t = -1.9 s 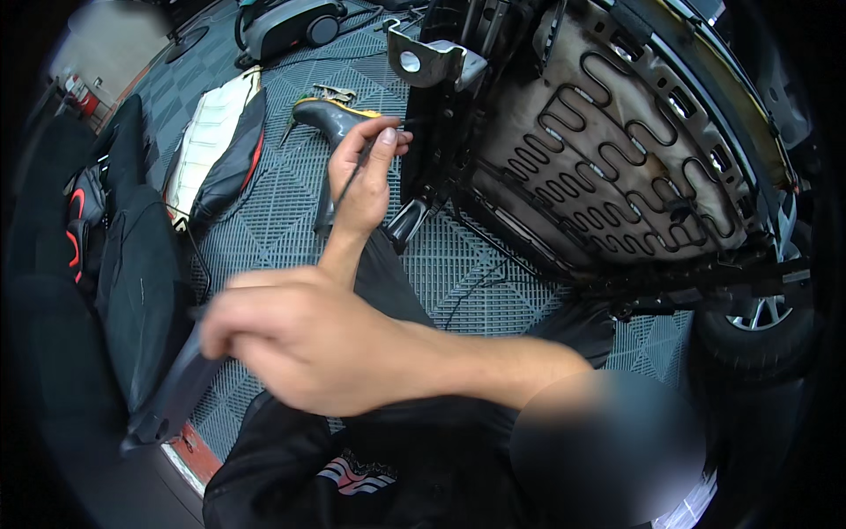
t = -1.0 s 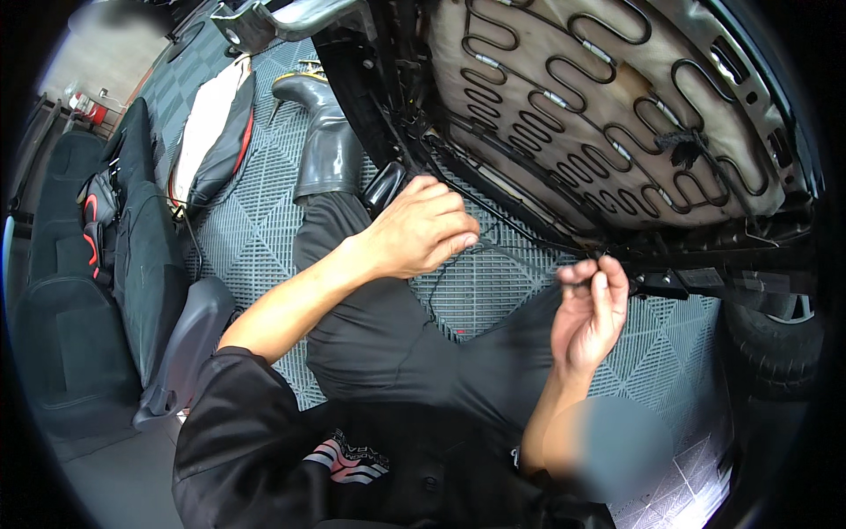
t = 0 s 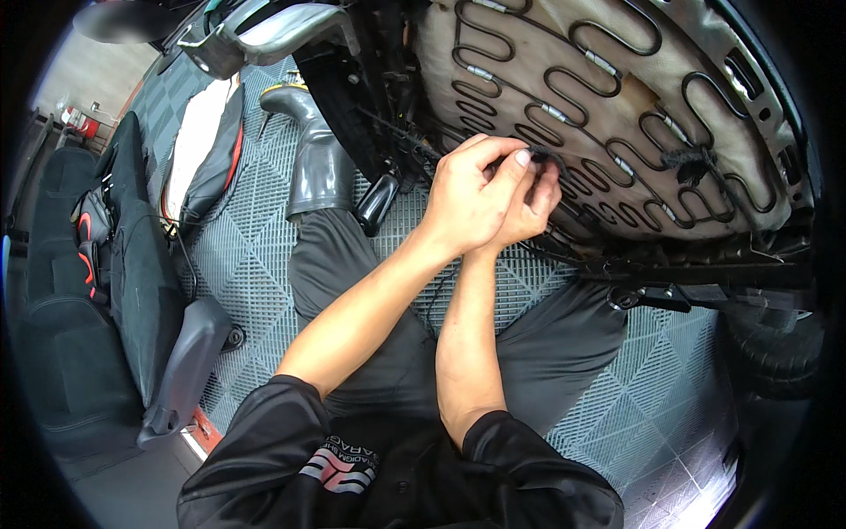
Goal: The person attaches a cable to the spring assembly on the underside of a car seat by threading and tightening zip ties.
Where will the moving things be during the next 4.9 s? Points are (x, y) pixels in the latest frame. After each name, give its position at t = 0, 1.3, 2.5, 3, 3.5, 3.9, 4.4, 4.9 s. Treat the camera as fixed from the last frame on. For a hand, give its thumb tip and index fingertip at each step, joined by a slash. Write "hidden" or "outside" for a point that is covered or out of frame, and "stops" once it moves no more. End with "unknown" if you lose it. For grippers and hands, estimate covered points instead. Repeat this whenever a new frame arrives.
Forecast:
black cord: (537, 157) (510, 167) (462, 146) (464, 149) (465, 153) (471, 168) (504, 182) (535, 160)
left hand: (524, 157)/(522, 149) (510, 189)/(500, 185) (447, 130)/(447, 117) (448, 137)/(449, 129) (453, 138)/(464, 126) (460, 135)/(472, 119) (512, 159)/(502, 136) (519, 133)/(512, 124)
right hand: (529, 162)/(542, 163) (491, 191)/(542, 166) (398, 197)/(412, 198) (373, 193)/(394, 209) (361, 203)/(387, 215) (370, 230)/(396, 252) (511, 214)/(500, 252) (618, 136)/(567, 174)

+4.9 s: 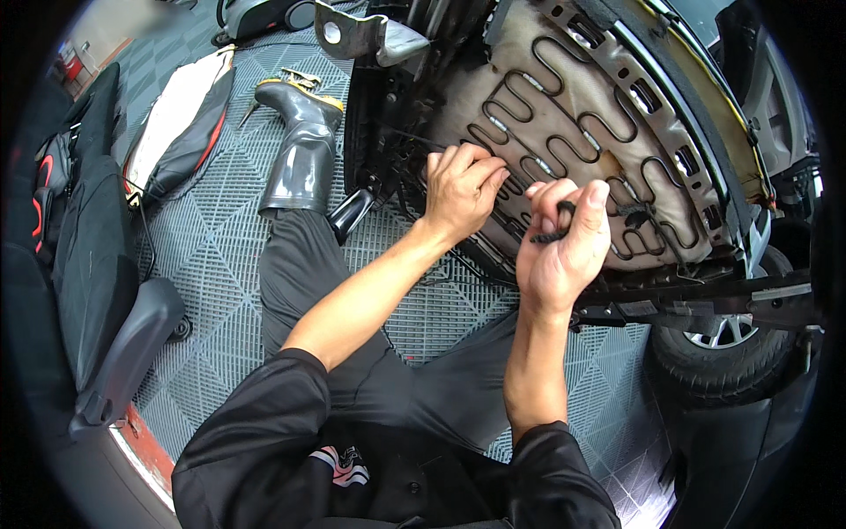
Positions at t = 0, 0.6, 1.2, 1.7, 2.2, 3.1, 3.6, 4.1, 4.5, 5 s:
black cord: (522, 196) (500, 176) (493, 172) (496, 179) (495, 174) (494, 175) (487, 175) stops
left hand: (504, 174)/(500, 165) (495, 167)/(491, 166) (493, 161)/(485, 160) (491, 182)/(493, 159) (486, 195)/(498, 155) (491, 166)/(489, 156) (467, 167)/(454, 165) (496, 210)/(470, 207) (481, 201)/(475, 203) (434, 166)/(434, 167)
right hand: (596, 188)/(556, 207) (509, 212)/(519, 196) (488, 200)/(494, 168) (495, 207)/(494, 173) (501, 180)/(497, 170) (503, 175)/(498, 172) (527, 210)/(501, 172) (543, 216)/(502, 172) (523, 205)/(499, 175) (500, 174)/(501, 174)

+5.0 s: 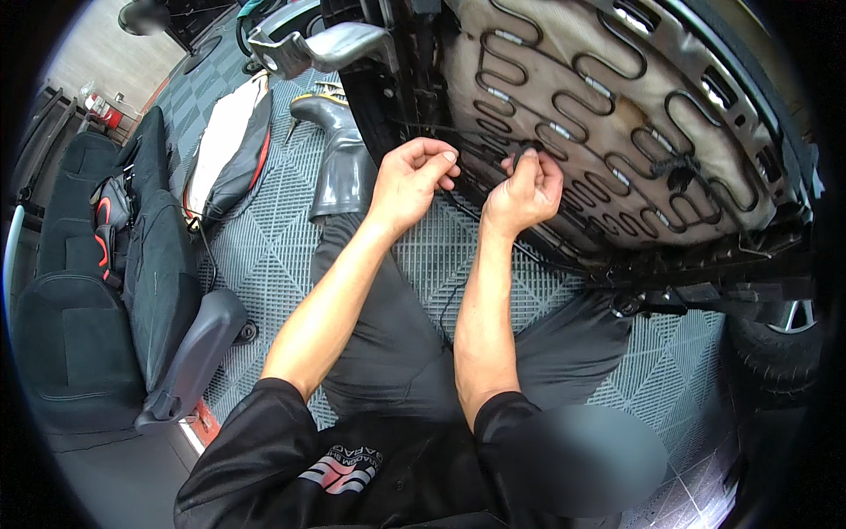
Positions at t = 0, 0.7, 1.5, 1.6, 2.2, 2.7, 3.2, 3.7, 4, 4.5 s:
black cord: (516, 149) (521, 153) (512, 150) (506, 150) (511, 151) (517, 147) (536, 157) (513, 184) (543, 160) (545, 148)
left hand: (455, 153)/(458, 154) (521, 142)/(528, 154) (481, 130)/(483, 130) (482, 142)/(479, 135) (442, 133)/(456, 136) (439, 115)/(456, 123) (533, 176)/(528, 161) (543, 156)/(536, 145) (539, 159)/(536, 146) (548, 151)/(545, 145)
right hand: (531, 149)/(532, 150) (526, 174)/(532, 149) (525, 153)/(534, 151) (519, 153)/(528, 147) (519, 151)/(528, 151) (546, 165)/(540, 189) (573, 165)/(545, 195) (487, 251)/(487, 262) (536, 180)/(558, 170) (569, 166)/(569, 151)

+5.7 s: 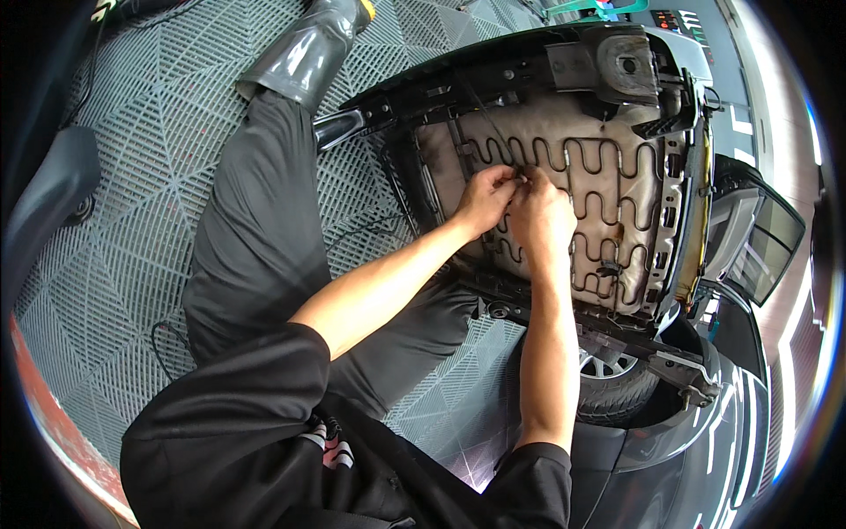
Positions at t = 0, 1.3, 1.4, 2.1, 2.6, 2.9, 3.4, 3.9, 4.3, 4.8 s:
black cord: (520, 176) (520, 171) (520, 170) (529, 176) (533, 189) (529, 188) (531, 186) (536, 192) stops
black cord: (350, 233) (350, 233) (350, 233) (350, 233) (350, 233) (350, 233) (350, 233) (350, 233) (400, 224) (404, 236)
left hand: (515, 180)/(523, 178) (518, 177)/(518, 178) (517, 178)/(517, 178) (523, 170)/(515, 181) (519, 166)/(513, 181) (516, 166)/(509, 178) (505, 157)/(500, 165) (463, 194)/(444, 201) (408, 224)/(395, 219) (407, 268)/(372, 275)
right hand: (524, 183)/(529, 176) (524, 184)/(531, 186) (524, 186)/(532, 187) (529, 195)/(537, 205) (534, 209)/(540, 221) (520, 205)/(524, 208) (522, 187)/(516, 194) (540, 246)/(537, 237) (423, 262)/(417, 255) (439, 212)/(423, 208)

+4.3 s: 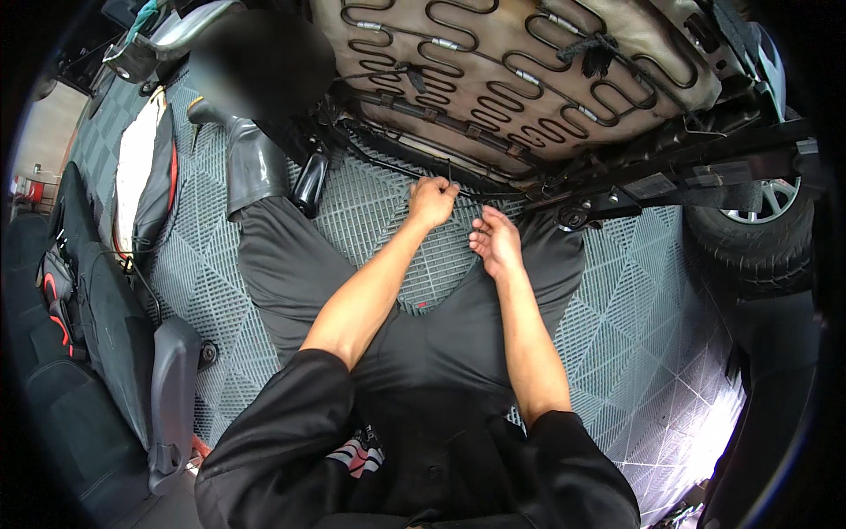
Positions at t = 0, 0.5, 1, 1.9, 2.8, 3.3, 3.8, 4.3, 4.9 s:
black cord: (447, 192) (381, 225) (309, 314) (786, 328) hidden (382, 286) (369, 254) stops
left hand: (453, 186)/(442, 190) (355, 267)/(347, 289) outside/(194, 478) unknown
right hand: (487, 212)/(481, 208) (416, 170)/(402, 180) (433, 173)/(429, 178) unknown

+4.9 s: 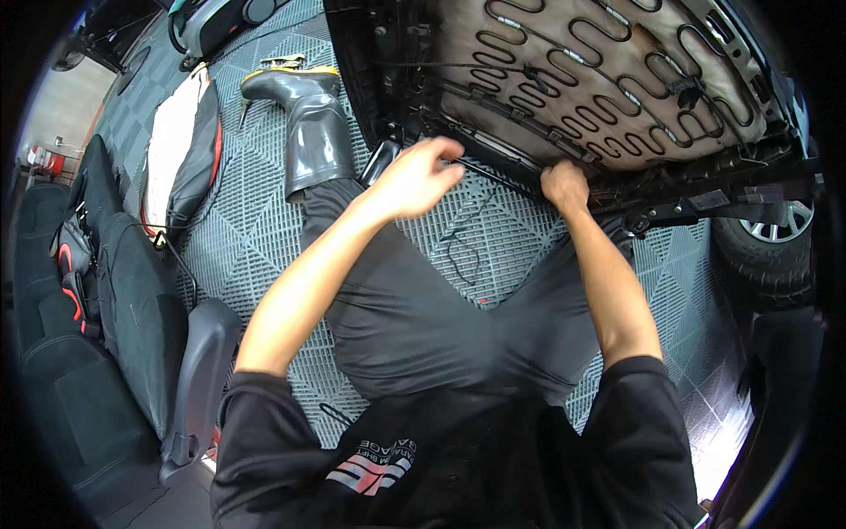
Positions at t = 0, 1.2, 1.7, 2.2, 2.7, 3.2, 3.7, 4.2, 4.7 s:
black cord: (463, 245) (463, 245) (463, 245) (458, 221) (535, 159) (577, 158) (633, 114) (665, 19) (550, 16)
left hand: (460, 174)/(456, 154) (462, 155)/(458, 167) (464, 139)/(466, 153) (460, 151)/(466, 156) (463, 153)/(469, 155) (475, 154)/(477, 153) stops
right hand: (552, 172)/(558, 175) (566, 234)/(564, 227) (536, 234)/(555, 205) (474, 174)/(471, 176) (608, 144)/(592, 163) (744, 128)/(719, 170) unknown

